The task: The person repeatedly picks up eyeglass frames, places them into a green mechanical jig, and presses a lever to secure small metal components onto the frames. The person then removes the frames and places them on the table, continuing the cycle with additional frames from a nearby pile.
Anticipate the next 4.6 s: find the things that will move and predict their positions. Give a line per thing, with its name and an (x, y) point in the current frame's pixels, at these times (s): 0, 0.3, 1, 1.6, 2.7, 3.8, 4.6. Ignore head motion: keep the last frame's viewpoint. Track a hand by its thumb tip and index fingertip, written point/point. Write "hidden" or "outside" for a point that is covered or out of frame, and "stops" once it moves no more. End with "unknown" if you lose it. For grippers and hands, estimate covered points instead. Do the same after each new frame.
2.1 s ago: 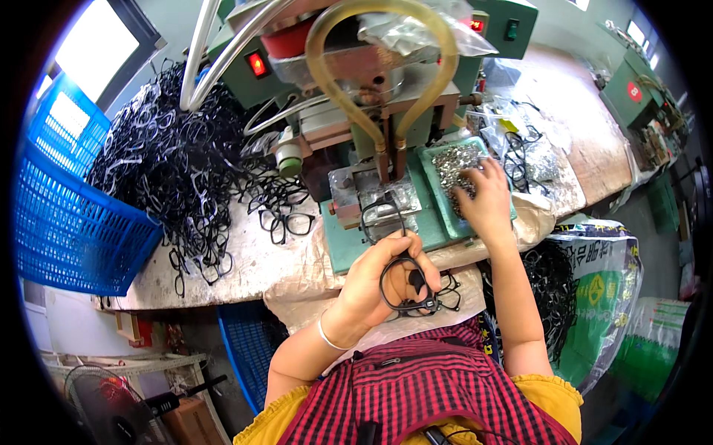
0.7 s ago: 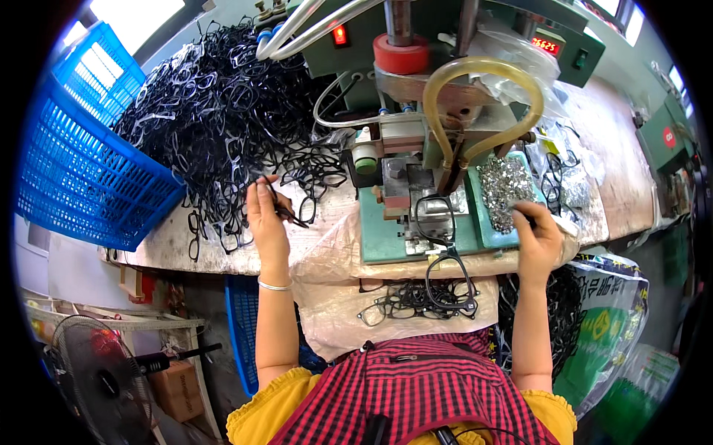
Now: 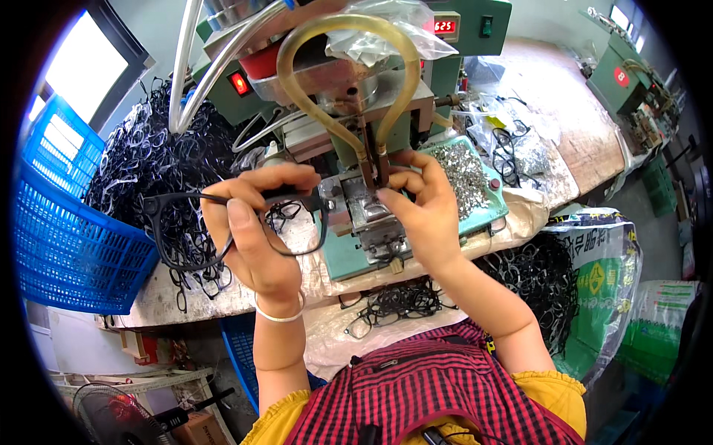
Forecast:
black eyeglass frame: (239, 220) (394, 286) (400, 253) (400, 253) hidden hidden hidden
black eyeglass frame: hidden hidden hidden (263, 214) (326, 286) (390, 270) (390, 270)
left hand: (227, 210)/(260, 206) (387, 239)/(400, 254) (349, 273)/(355, 273) (259, 228)/(255, 219) (344, 271)/(348, 264) (250, 257)/(246, 247) (276, 229)/(271, 228)
right hand: (382, 199)/(394, 161) (424, 192)/(423, 167) (472, 184)/(471, 177) (491, 204)/(491, 198) (388, 207)/(395, 162) (487, 168)/(483, 160) (455, 201)/(451, 191)

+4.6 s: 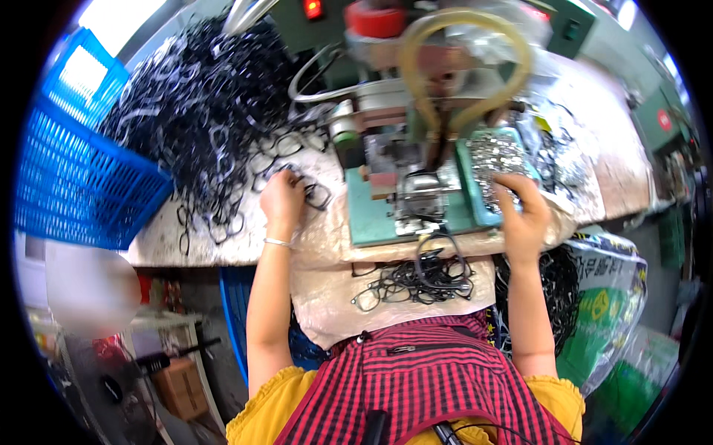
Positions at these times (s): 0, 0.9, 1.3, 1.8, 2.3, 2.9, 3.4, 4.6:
black eyeglass frame: (303, 189) (436, 233) (435, 230) (433, 232) (433, 232) (433, 232) hidden hidden
black eyeglass frame: hidden hidden hidden hidden hidden hidden (266, 170) (386, 256)
left hand: (299, 182)/(294, 181) (411, 243)/(432, 233) (415, 247)/(438, 233) (336, 373)/(342, 359) (337, 369)/(337, 360) (390, 321)/(389, 313) (265, 180)/(259, 178) (407, 226)/(413, 222)
right hand: (498, 190)/(497, 179) (475, 174)/(479, 154) (483, 181)/(485, 173) (507, 172)/(508, 165) (501, 176)/(502, 168) (530, 247)/(532, 240) (487, 212)/(488, 201) (473, 206)/(485, 176)

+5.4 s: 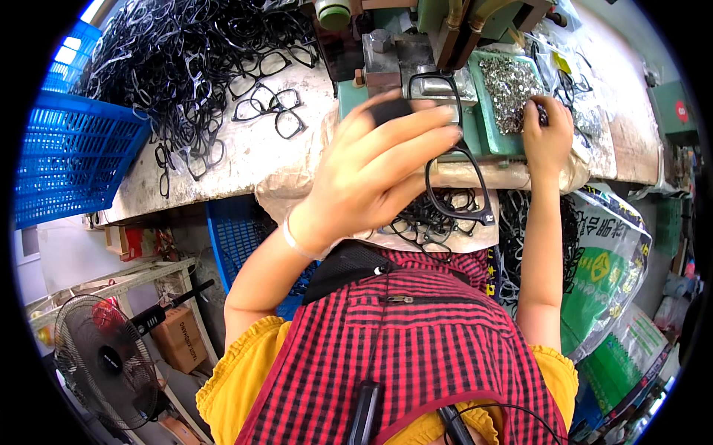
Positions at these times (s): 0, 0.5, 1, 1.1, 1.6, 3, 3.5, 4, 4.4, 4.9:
black eyeglass frame: (267, 105) (267, 105) (267, 105) (267, 105) (258, 111) (437, 149) (437, 149) (437, 149) hidden hidden
black eyeglass frame: (280, 113) (280, 113) (280, 113) (280, 113) (280, 113) (280, 113) (271, 105) (276, 78) (245, 27) (463, 149)
left hand: (425, 175)/(438, 153) (362, 281)/(366, 270) (342, 244)/(351, 230) (298, 162)/(305, 144) (238, 89)/(240, 81) (223, 83)/(221, 81) (256, 96)/(258, 105) (235, 93)/(236, 84) (324, 69)/(334, 44) (426, 165)/(463, 151)
right hand: (533, 105)/(536, 102) (525, 103)/(527, 97) (530, 135)/(533, 126) (519, 125)/(521, 114) (448, 69)/(472, 32) (514, 92)/(515, 85) (530, 92)/(530, 85) (458, 74)/(472, 51) (464, 89)/(475, 52) (505, 108)/(508, 103)

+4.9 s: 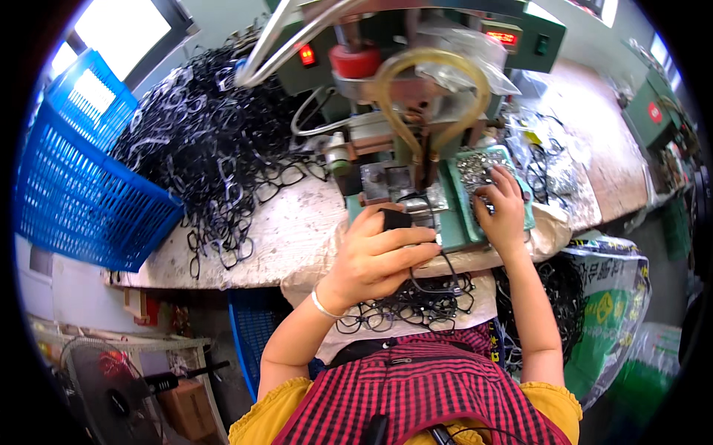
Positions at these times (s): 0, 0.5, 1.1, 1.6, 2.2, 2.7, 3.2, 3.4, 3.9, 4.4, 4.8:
black eyeglass frame: (281, 181) (281, 181) (277, 201) (276, 198) (431, 249) (433, 249) (426, 244) (426, 244) (426, 244) hidden hidden
clear eyeglass frame: hidden hidden hidden hidden hidden hidden hidden hidden (259, 215) (307, 223) (424, 246)
left hand: (412, 261)/(435, 248) (373, 421)/outside (273, 208)/(272, 205) (293, 199)/(275, 195) (424, 257)/(438, 247) (432, 254)/(442, 239) (201, 267)/(197, 260) (207, 250)/(208, 238) (251, 217)/(253, 208) (302, 203)/(316, 203) (430, 225)/(437, 239)
right hand: (480, 197)/(483, 192) (490, 179)/(491, 175) (498, 198)/(497, 190) (430, 187)/(443, 159) (466, 191)/(471, 175) (499, 184)/(502, 179) (500, 176)/(499, 170) (498, 178)/(497, 171) (458, 193)/(460, 180) (423, 190)/(436, 157) (486, 193)/(489, 182)

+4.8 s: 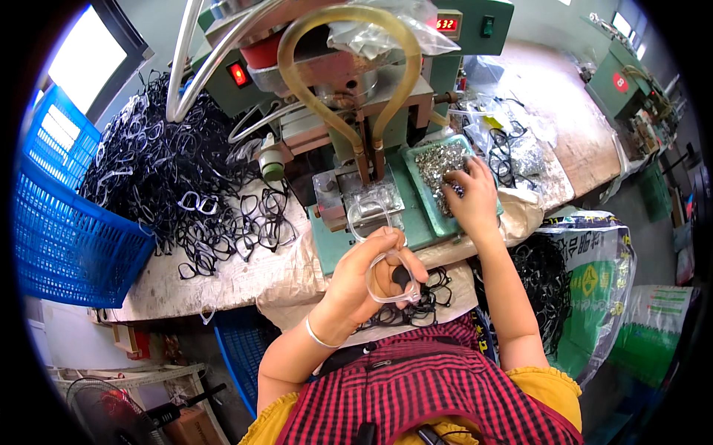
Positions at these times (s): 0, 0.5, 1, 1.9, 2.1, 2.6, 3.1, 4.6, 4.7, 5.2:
clear eyeglass frame: (207, 316) (207, 316) (205, 313) (234, 208) (261, 177) (386, 250) (387, 252) (387, 252) (387, 252) hidden
black eyeglass frame: hidden hidden hidden hidden hidden hidden hidden (222, 199) (232, 249) (392, 252)
left hand: (388, 227)/(397, 240) (321, 274)/(333, 272) (198, 297)/(199, 307) (234, 220)/(237, 211) (261, 198)/(267, 178) (381, 260)/(390, 252) (289, 288)/(284, 275) (240, 221)/(244, 214) (257, 248)/(266, 243) (381, 262)/(390, 253)
right hand: (448, 185)/(450, 174) (439, 166)/(441, 161) (446, 157)/(446, 149) (386, 187)/(398, 157) (377, 193)/(390, 155) (449, 188)/(452, 181) (480, 174)/(479, 170) (377, 192)/(389, 149) (382, 200)/(391, 154) (447, 189)/(450, 183)

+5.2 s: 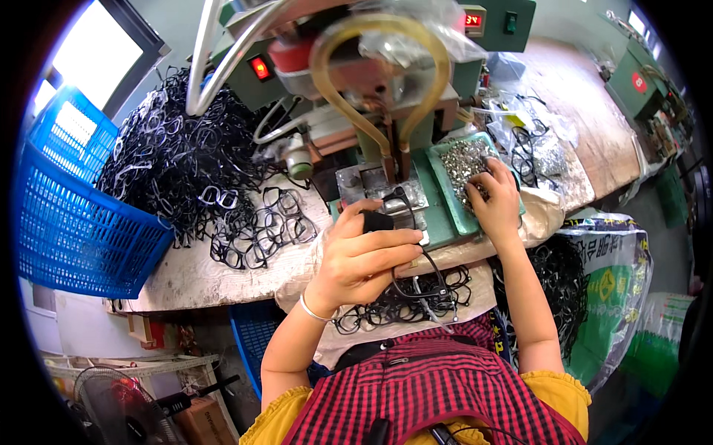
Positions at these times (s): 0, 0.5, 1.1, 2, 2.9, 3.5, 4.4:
gray translucent eyeglass frame: hidden hidden (287, 213) (267, 251) (409, 256) stops
left hand: (403, 260)/(413, 251) (280, 271)/(270, 260) (282, 217)/(285, 209) (266, 245)/(275, 227) (386, 279)/(375, 256) (280, 215)/(281, 203) (278, 231)/(276, 213)
right hand: (471, 187)/(473, 181) (506, 172)/(505, 167) (491, 191)/(492, 184) (404, 197)/(412, 158) (475, 166)/(476, 160) (500, 192)/(501, 183) (401, 187)/(413, 150)

